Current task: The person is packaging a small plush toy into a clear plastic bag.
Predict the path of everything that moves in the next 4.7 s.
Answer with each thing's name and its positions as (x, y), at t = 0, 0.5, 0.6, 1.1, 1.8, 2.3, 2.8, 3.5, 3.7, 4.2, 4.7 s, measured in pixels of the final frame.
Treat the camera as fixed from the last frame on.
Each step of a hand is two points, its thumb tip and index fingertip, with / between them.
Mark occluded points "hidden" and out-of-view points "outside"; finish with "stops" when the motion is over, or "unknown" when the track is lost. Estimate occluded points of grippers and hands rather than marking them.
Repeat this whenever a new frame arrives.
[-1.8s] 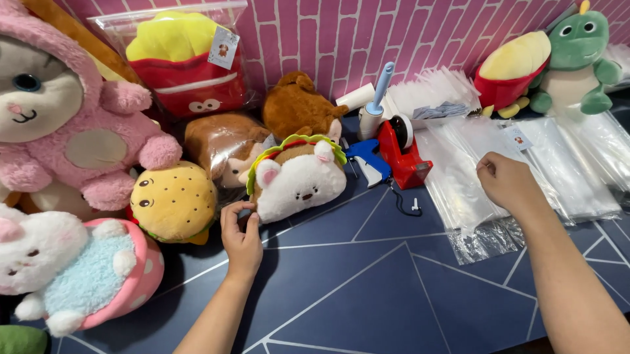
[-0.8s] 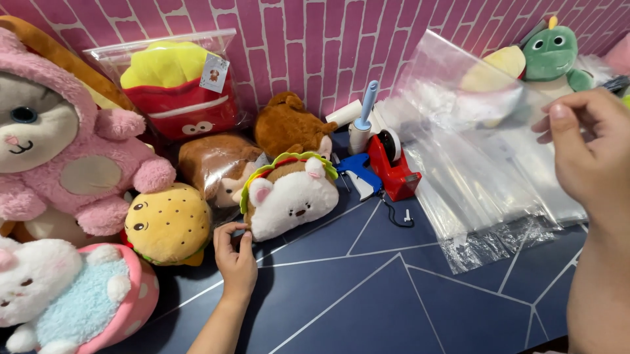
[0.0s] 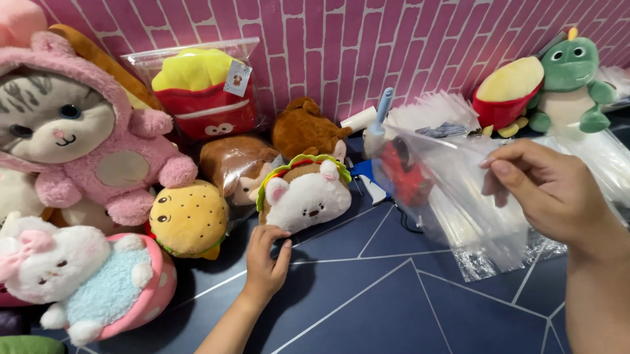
clear plastic bag: (455, 192) (388, 272) (369, 281) (336, 299) (331, 275) (340, 290) (345, 297) (351, 293) (356, 287) stops
left hand: (286, 240)/(287, 237) (345, 287)/(346, 275) (319, 253)/(322, 251) (274, 235)/(275, 237) (255, 219)/(265, 221) (275, 240)/(269, 234) (283, 247)/(281, 240) (305, 272)/(303, 276) (321, 283)/(315, 287) (317, 271)/(313, 272) (320, 279)/(315, 278)
right hand: (497, 168)/(486, 168) (400, 213)/(405, 228) (381, 222)/(385, 237) (357, 214)/(352, 211) (389, 188)/(382, 191) (367, 203)/(366, 206) (362, 212)/(360, 215) (368, 223)/(356, 215) (370, 222)/(358, 221) (369, 221)/(356, 215) (345, 270)/(329, 255)

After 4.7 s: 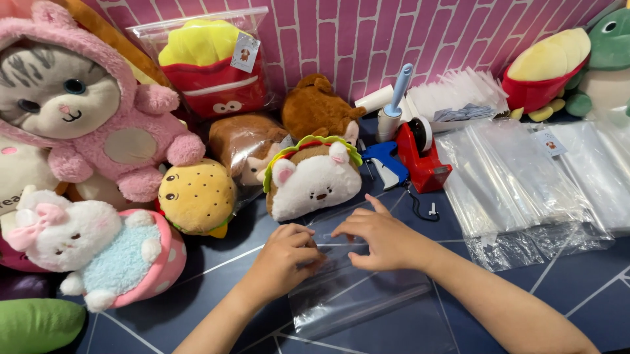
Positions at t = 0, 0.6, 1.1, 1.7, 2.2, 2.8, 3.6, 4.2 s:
white bear taco plush: (313, 180) (313, 180) (313, 180) (318, 178) (325, 202) (323, 204) (320, 217) (323, 250)
clear plastic bag: (356, 273) (353, 281) (343, 271) (346, 269) (356, 269) (347, 268) (335, 250) (332, 268)
left hand: (323, 264)/(318, 263) (295, 245)/(291, 250) (280, 224)/(281, 226) (278, 220)/(278, 220) (282, 223)/(282, 224) (274, 212)/(277, 210) (264, 213)/(267, 216) (256, 208)/(260, 209)
right hand: (349, 257)/(334, 241) (377, 208)/(378, 221) (371, 205)/(366, 209) (365, 195)/(366, 194) (375, 189)/(380, 200) (370, 187)/(376, 191) (364, 191)/(366, 194) (368, 187)/(373, 197)

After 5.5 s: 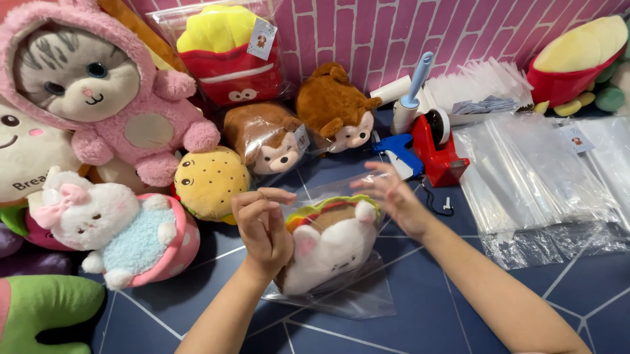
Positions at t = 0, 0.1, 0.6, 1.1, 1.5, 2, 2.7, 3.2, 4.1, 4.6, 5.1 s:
white bear taco plush: (328, 244) (327, 240) (348, 212) (341, 195) (342, 183) (334, 194) (343, 185) (352, 218) (327, 242) stops
clear plastic bag: (333, 248) (334, 240) (351, 220) (342, 200) (342, 195) (334, 200) (346, 152) (352, 189) (355, 246) stops
left hand: (269, 210)/(275, 208) (261, 204)/(265, 200) (328, 248)/(296, 193) (324, 219)/(297, 189) (321, 218)/(295, 183) (314, 210)/(292, 175) (305, 158)/(309, 158) (267, 154)/(298, 148) (283, 217)/(258, 194) (289, 228)/(265, 198) (302, 243)/(269, 197)
right hand: (393, 194)/(368, 165) (369, 208)/(356, 179) (385, 179)/(385, 178) (374, 214)/(377, 170) (364, 215)/(378, 175) (372, 226)/(373, 173) (400, 121)/(387, 130) (393, 169)/(386, 174) (426, 225)/(422, 224) (391, 235)/(378, 221) (337, 241)/(335, 224)

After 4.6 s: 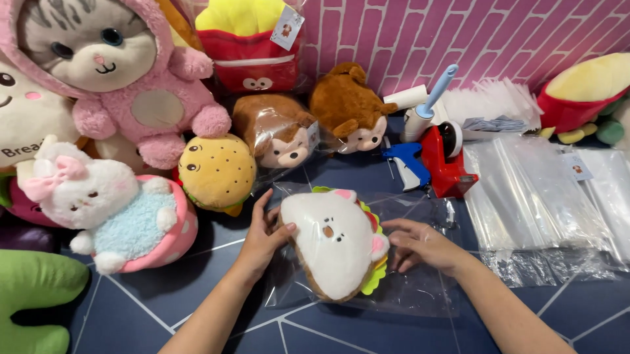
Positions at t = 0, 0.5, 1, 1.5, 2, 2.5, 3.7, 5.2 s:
white bear taco plush: (334, 243) (334, 247) (344, 222) (335, 215) (341, 223) (351, 196) (366, 195) (318, 245)
clear plastic bag: (360, 251) (364, 252) (369, 232) (362, 230) (364, 236) (362, 213) (378, 207) (344, 219)
left hand: (294, 225)/(270, 191) (306, 242)/(275, 191) (297, 228)/(274, 192) (298, 242)/(282, 192) (307, 262)/(290, 196) (306, 234)/(289, 223) (315, 257)/(320, 248) (243, 212)/(295, 208)
right hand: (395, 241)/(382, 227) (344, 243)/(342, 225) (361, 223)/(361, 212) (366, 236)/(361, 224) (362, 237)/(359, 227) (366, 213)/(361, 197) (395, 216)/(383, 204) (457, 199)/(448, 195)

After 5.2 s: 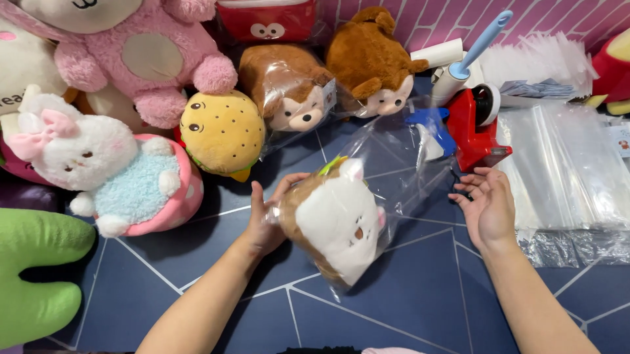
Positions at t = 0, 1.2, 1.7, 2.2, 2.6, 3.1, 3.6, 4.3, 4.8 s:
white bear taco plush: (333, 221) (366, 202) (369, 203) (356, 181) (360, 182) (361, 181) (357, 188) (349, 171) (352, 173)
clear plastic bag: (362, 195) (379, 159) (374, 165) (370, 144) (369, 147) (372, 148) (366, 154) (347, 126) (342, 132)
left hand: (253, 183)/(308, 179) (325, 200)/(322, 187) (305, 142)/(320, 144) (279, 125)/(294, 117) (279, 120)/(280, 110) (270, 104)/(279, 98) (253, 98)/(259, 101) (295, 148)/(290, 129) (291, 138)/(294, 138)
right hand: (488, 177)/(477, 172) (434, 183)/(422, 190) (445, 154)/(445, 129) (464, 134)/(464, 145) (494, 131)/(478, 139) (519, 122)/(502, 119) (518, 118)/(500, 121) (423, 147)/(416, 135) (397, 138)/(391, 133)

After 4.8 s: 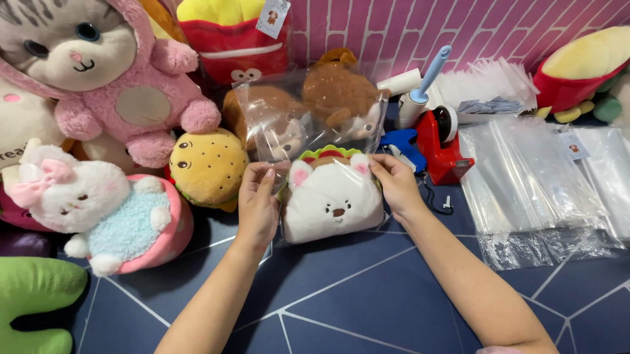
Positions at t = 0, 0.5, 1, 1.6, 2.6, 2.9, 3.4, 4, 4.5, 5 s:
white bear taco plush: (332, 196) (332, 195) (327, 196) (314, 207) (323, 219) (326, 207) (337, 211) (340, 214) (336, 205) (336, 221)
clear plastic bag: (319, 159) (325, 158) (319, 159) (311, 165) (323, 170) (319, 163) (337, 173) (337, 181) (335, 190) (338, 211)
left hand: (271, 168)/(275, 168) (263, 171)/(265, 170) (257, 173)/(257, 171) (239, 171)/(241, 169) (246, 165)/(250, 163) (244, 174)/(248, 173) (278, 184)/(286, 175) (268, 176)/(282, 174) (255, 167)/(267, 166) (257, 188)/(266, 200)
right hand: (370, 161)/(365, 156) (392, 164)/(392, 158) (396, 165)/(395, 166) (381, 183)/(377, 182) (407, 180)/(399, 200) (377, 226)/(371, 186) (385, 216)/(381, 177) (407, 170)/(403, 177) (407, 167)/(403, 171) (420, 181)/(407, 193)

